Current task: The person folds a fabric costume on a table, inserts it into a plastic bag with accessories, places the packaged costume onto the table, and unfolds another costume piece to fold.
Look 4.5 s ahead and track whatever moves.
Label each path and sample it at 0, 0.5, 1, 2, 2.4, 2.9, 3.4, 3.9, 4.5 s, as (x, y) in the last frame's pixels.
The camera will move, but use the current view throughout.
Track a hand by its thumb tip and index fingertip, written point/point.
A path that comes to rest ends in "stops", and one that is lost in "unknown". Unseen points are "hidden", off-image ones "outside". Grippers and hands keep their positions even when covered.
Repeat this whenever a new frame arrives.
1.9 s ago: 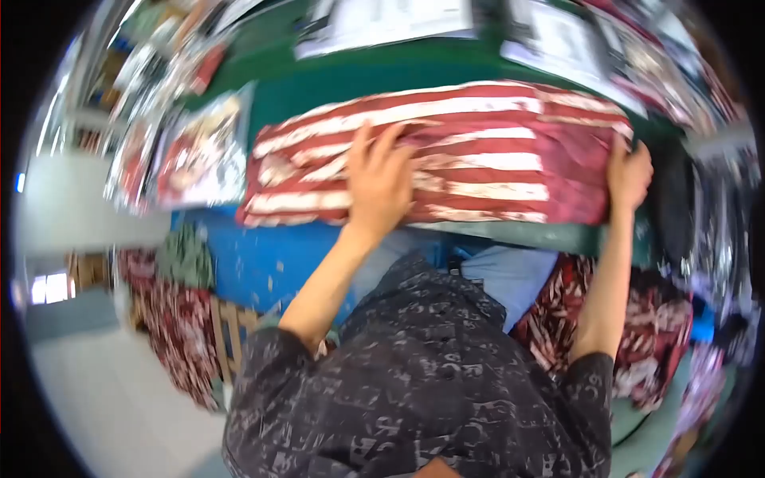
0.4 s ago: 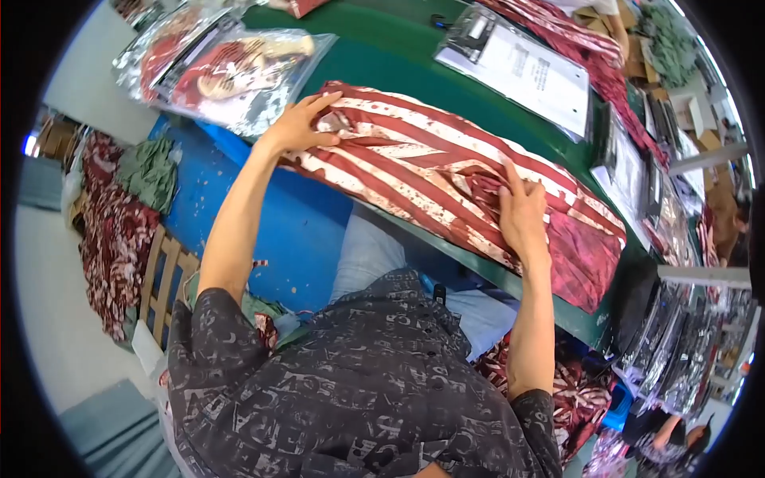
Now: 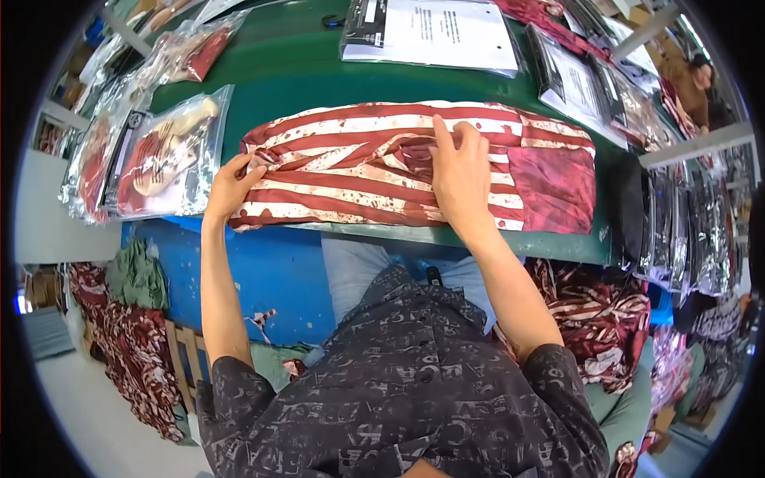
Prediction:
red and white striped costume: (418, 165) (436, 165) (542, 202) (510, 180) (516, 171) (509, 175) (465, 157) (439, 150) (431, 165)
red clown nose: hidden hidden hidden (470, 126) (470, 126) (464, 143) (409, 119) stops
left hand: (261, 172)/(259, 158) (255, 104)/(254, 99) (635, 224)/(625, 206) (574, 129)/(554, 102) (512, 222)/(522, 185) (483, 179)/(476, 154) (393, 82)/(391, 83) (360, 94)/(363, 102) (349, 165)/(321, 150)
right hand: (442, 156)/(438, 125) (433, 160)/(443, 132) (481, 172)/(463, 158) (595, 210)/(604, 206) (591, 122)/(599, 103) (559, 124)/(565, 120) (537, 114)/(542, 114) (513, 98)/(523, 100) (342, 91)/(359, 90)

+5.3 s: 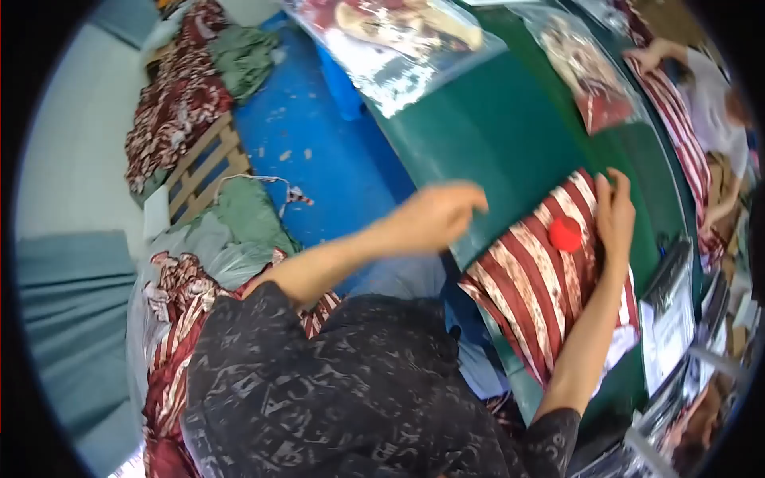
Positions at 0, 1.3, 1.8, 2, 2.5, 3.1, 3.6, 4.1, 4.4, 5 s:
red and white striped costume: (550, 275) (521, 350) (521, 350) (521, 350) (521, 350) (521, 350) (521, 350) (521, 350) (545, 324) (545, 296)
red clown nose: (565, 234) (565, 234) (565, 234) (565, 234) (565, 234) (565, 234) hidden hidden hidden (533, 237)
clear bag with cream and red mask: (394, 36) (715, 249) (611, 344) (583, 330) (589, 328) (580, 308) (580, 320) (577, 328) (593, 344) (603, 334)
clear packaging bag with printed insert: hidden (396, 22) (396, 22) (396, 22) (396, 22) (396, 22) (396, 22) (396, 22) (396, 22) (376, 9)
right hand: (603, 180)/(612, 173) (688, 286)/(648, 240) (626, 424)/(635, 398) (607, 403)/(617, 396) (584, 229)/(613, 215) (565, 238)/(581, 219) (560, 240)/(572, 222) (566, 244)/(584, 228) (570, 281)/(590, 270) (557, 286)/(570, 276)

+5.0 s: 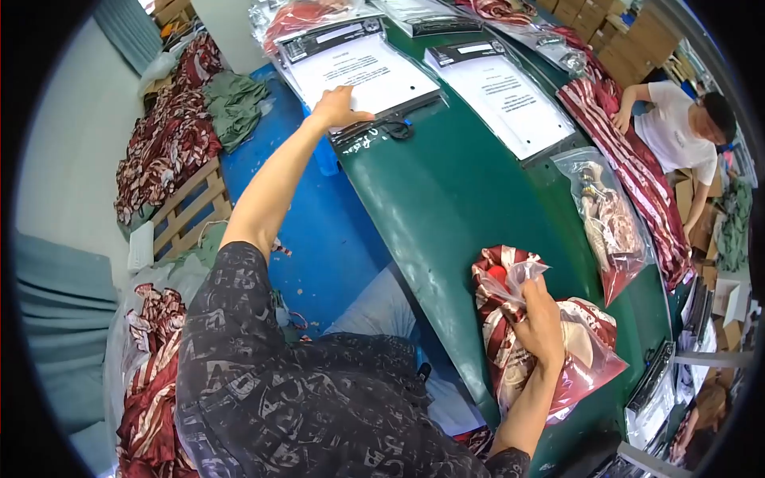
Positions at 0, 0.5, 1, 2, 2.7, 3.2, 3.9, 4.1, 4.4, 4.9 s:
red and white striped costume: (508, 323) (572, 327) (529, 314) (488, 366) (517, 330) (496, 311) (500, 297) (494, 306) (492, 321) (466, 313)
red clown nose: (496, 275) (606, 280) (551, 270) hidden hidden hidden hidden hidden hidden hidden
clear bag with cream and red mask: (562, 341) (604, 352) (563, 371) (532, 388) (512, 437) (510, 405) (531, 292) (525, 293) (523, 322) (506, 312)
clear packaging bag with printed insert: (356, 74) (428, 139) (453, 240) (501, 259) (515, 321) (505, 299) (482, 282) (483, 286) (499, 302) (485, 289)
left hand: (365, 111)/(351, 91) (434, 216)/(447, 215) (468, 323)/(485, 306) (521, 316)/(528, 312) (516, 416)/(528, 413) (531, 379)/(541, 372) (533, 392)/(533, 379) (434, 303)/(425, 301) (455, 344)/(447, 352) (451, 350)/(442, 357)
right hand: (514, 308)/(525, 296) (586, 321)/(618, 293) (544, 304)/(568, 278) (491, 312)/(491, 291) (545, 335)/(539, 316) (507, 311)/(518, 292) (505, 214)/(511, 196) (500, 212)/(506, 192) (504, 226)/(514, 206) (505, 228)/(516, 200)

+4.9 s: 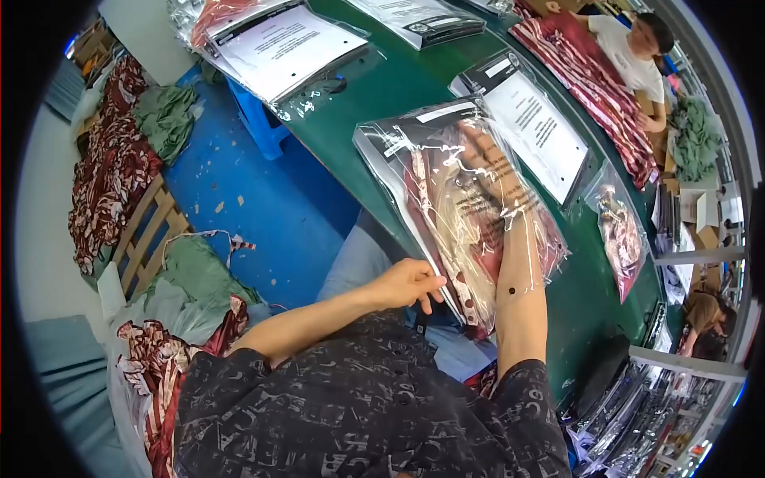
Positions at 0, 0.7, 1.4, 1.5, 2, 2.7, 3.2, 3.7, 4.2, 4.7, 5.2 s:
red and white striped costume: (445, 245) (452, 242) (416, 233) (413, 232) (426, 229) (451, 216) (460, 208) (476, 212) (481, 246) (483, 276) (483, 276)
red clown nose: hidden hidden hidden hidden (413, 143) (425, 126) (437, 126) hidden hidden hidden hidden
clear bag with cream and red mask: (484, 233) (478, 219) (466, 222) (464, 217) (459, 200) (460, 195) (481, 207) (495, 219) (503, 265) (479, 239) (479, 239)
clear packaging bag with printed insert: (460, 209) (464, 208) (456, 204) (454, 198) (445, 195) (446, 186) (465, 199) (479, 209) (483, 246) (458, 224) (458, 224)
left hand: (443, 280)/(436, 291) (437, 289)/(431, 298) (429, 282)/(424, 290) (427, 281)/(424, 288) (427, 266)/(433, 273) (427, 259)/(432, 265) (432, 253)/(440, 257) (415, 251)/(421, 250) (419, 268)/(419, 273) (414, 273)/(412, 278) (403, 266)/(400, 275)
right hand: (463, 153)/(467, 125) (491, 143)/(493, 133) (445, 135)/(475, 110) (434, 142)/(461, 116) (395, 175)/(424, 137) (403, 168)/(433, 138) (418, 178)/(444, 146) (513, 272)/(545, 261) (510, 255)/(543, 250) (530, 310)/(563, 287) outside

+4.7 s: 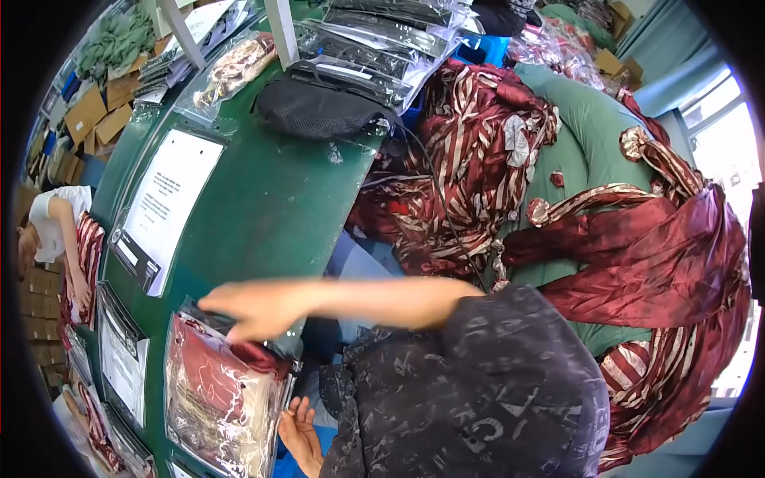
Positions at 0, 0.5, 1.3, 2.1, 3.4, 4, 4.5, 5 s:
red and white striped costume: (245, 364) (245, 364) (245, 364) (245, 364) (245, 364) (227, 399) (213, 429) (199, 415)
clear bag with cream and red mask: (221, 394) (221, 394) (221, 394) (221, 394) (221, 394) (208, 398) (192, 436) (189, 422)
clear packaging bag with printed insert: (227, 392) (227, 392) (227, 392) (227, 392) (227, 392) (213, 398) (198, 425) (196, 408)
left hand: (281, 413)/(289, 407) (282, 422)/(292, 415) (296, 412)/(297, 398) (290, 403)/(297, 388) (289, 403)/(295, 386) (289, 414)/(292, 403) (252, 428)/(226, 424) (209, 392)/(184, 388)
right hand: (238, 343)/(202, 303) (550, 87)/(570, 81) (547, 100)/(563, 89) unknown

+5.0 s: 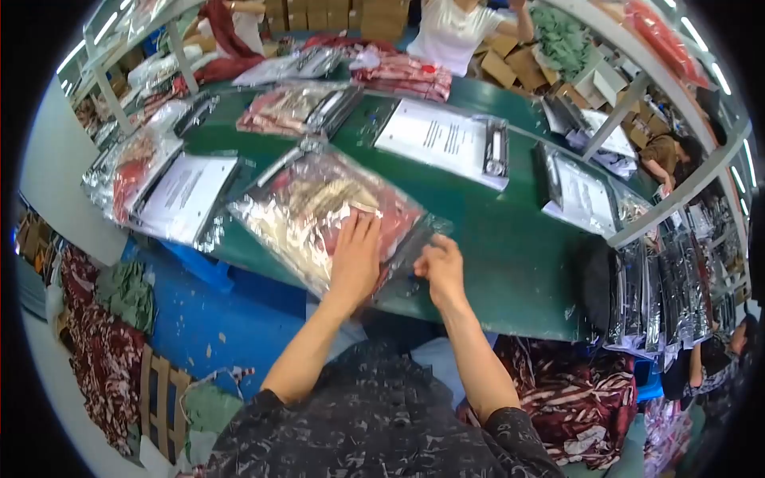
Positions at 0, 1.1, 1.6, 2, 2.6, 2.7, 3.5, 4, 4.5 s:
red and white striped costume: (341, 227) (319, 246) (319, 255) (319, 257) (321, 259) (318, 259) (289, 251) (292, 254) (310, 242)
clear bag with cream and red mask: (332, 215) (313, 238) (311, 243) (307, 241) (307, 243) (307, 243) (274, 248) (276, 248) (299, 232)
clear packaging bag with printed insert: (335, 219) (312, 235) (313, 245) (312, 246) (312, 248) (311, 249) (278, 249) (280, 249) (301, 234)
left hand: (374, 242)/(375, 216) (343, 282)/(348, 264) (353, 297)/(361, 279) (347, 290)/(357, 283) (344, 296)/(354, 289) (343, 294)/(353, 288) (283, 303)/(292, 297) (289, 308)/(296, 303) (308, 313)/(317, 305)
right hand: (414, 248)/(424, 237) (377, 273)/(377, 267) (384, 284)/(382, 281) (375, 268)/(376, 266) (373, 270)/(374, 269) (373, 270)/(376, 269) (303, 315)/(295, 307) (290, 294)/(291, 289) (314, 290)/(315, 263)

